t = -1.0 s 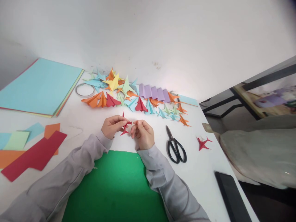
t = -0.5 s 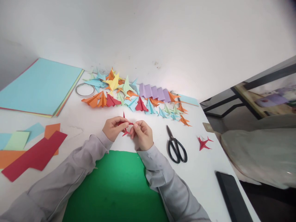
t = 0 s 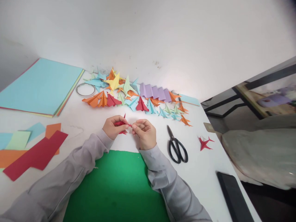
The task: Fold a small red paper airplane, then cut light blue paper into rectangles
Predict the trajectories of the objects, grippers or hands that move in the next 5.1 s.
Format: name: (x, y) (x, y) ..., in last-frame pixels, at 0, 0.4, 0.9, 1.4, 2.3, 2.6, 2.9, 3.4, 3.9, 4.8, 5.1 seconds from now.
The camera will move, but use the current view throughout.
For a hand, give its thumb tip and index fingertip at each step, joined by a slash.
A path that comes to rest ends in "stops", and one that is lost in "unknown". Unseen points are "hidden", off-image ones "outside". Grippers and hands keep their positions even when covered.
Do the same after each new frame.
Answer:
left hand: (131, 126)/(126, 124) (132, 127)/(127, 125) (133, 127)/(128, 125) (131, 126)/(127, 124) (132, 127)/(128, 124) (132, 127)/(128, 125) (133, 128)/(129, 125) (129, 121)/(129, 123) (125, 114)/(130, 122) (129, 123)/(129, 121) (130, 123)/(130, 122)
right hand: (132, 125)/(137, 123) (131, 127)/(136, 122) (133, 125)/(135, 123) (131, 126)/(131, 127) (131, 125)/(131, 127) (131, 125)/(130, 127) (132, 125)/(132, 128) (134, 125)/(133, 129) (137, 127)/(136, 130) (136, 124)/(136, 127) (136, 122)/(135, 127)

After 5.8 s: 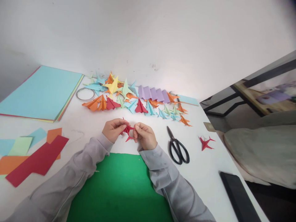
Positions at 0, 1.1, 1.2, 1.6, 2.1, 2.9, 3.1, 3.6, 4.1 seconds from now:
small red paper airplane: (128, 129) (134, 120) (135, 121) (134, 126) (128, 121) (128, 121) stops
left hand: (129, 126)/(129, 124) (128, 121)/(132, 116) (128, 121)/(133, 119) (130, 123)/(131, 127) (131, 125)/(128, 126) stops
right hand: (135, 125)/(135, 132) (138, 121)/(138, 119) (139, 120)/(139, 121) (138, 125)/(138, 124) (141, 122)/(140, 126) (133, 124)/(134, 123) (133, 124)/(134, 122) (132, 125)/(135, 124) (132, 127)/(134, 124)

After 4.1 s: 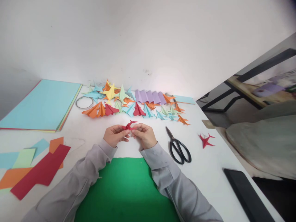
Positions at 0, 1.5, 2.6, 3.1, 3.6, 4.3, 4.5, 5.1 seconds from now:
small red paper airplane: (129, 126) (127, 125) (127, 125) (127, 124) (130, 130) (130, 134) (130, 135) (131, 131)
left hand: (130, 130)/(127, 130) (130, 129)/(127, 130) (129, 128)/(126, 129) (128, 127)/(127, 129) (133, 134)/(128, 135) (133, 135)/(129, 136) (134, 135)/(130, 137) (130, 133)/(128, 128)
right hand: (131, 131)/(133, 128) (131, 130)/(131, 129) (135, 125)/(135, 130) (135, 125)/(134, 130) (137, 127)/(137, 121) (134, 132)/(132, 133) (132, 134)/(131, 135) (133, 130)/(133, 129)

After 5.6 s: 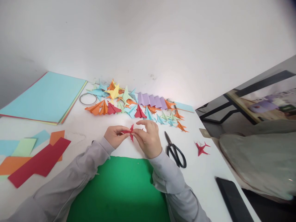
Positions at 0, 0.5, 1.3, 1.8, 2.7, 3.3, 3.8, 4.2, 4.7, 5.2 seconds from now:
small red paper airplane: (131, 132) (132, 133) (133, 131) (133, 131) (129, 130) (127, 128) (127, 128) (129, 132) (131, 131) (135, 132)
left hand: (131, 134)/(132, 131) (132, 135)/(131, 132) (130, 135)/(131, 127) (130, 133)/(130, 130) (129, 131)/(129, 128) (126, 129)/(127, 126) (127, 130)/(127, 127) (130, 133)/(129, 131) (128, 130)/(125, 129) (127, 130)/(125, 126)
right hand: (134, 131)/(133, 132) (133, 131)/(133, 133) (135, 130)/(135, 131) (136, 130)/(135, 130) (138, 126)/(138, 129) (135, 129)/(137, 127) (135, 133)/(136, 126) (129, 134)/(132, 132) (133, 132)/(135, 130) (139, 135)/(141, 134)

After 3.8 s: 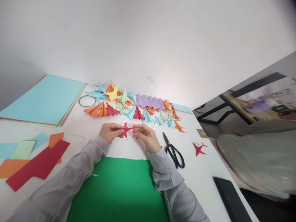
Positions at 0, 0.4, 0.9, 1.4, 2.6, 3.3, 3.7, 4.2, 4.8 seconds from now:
small red paper airplane: (126, 129) (128, 133) (130, 132) (134, 133) (183, 124) stops
small red paper airplane: (198, 150) (198, 150) (198, 150) (198, 150) (198, 150) (197, 146) (182, 124) (168, 118) (166, 116)
right hand: (134, 134)/(135, 127) (128, 135)/(130, 133) (131, 133)/(134, 131) (138, 136)/(139, 135) (208, 130)/(207, 128) (200, 146)/(194, 144) (181, 127)/(180, 128) (171, 120)/(171, 120) (171, 117)/(171, 118)

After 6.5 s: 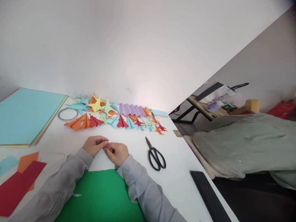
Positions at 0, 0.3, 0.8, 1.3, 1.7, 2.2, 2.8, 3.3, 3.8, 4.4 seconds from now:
large light blue paper sheet: (27, 114) (27, 114) (27, 114) (27, 114) (27, 114) (27, 114) outside outside outside outside
left hand: (109, 143)/(108, 141) (109, 143)/(109, 142) (62, 127)/(58, 123) (47, 131)/(30, 135) (43, 132)/(28, 128) (33, 136)/(29, 132) (33, 145)/(29, 133) (26, 133)/(24, 131) unknown

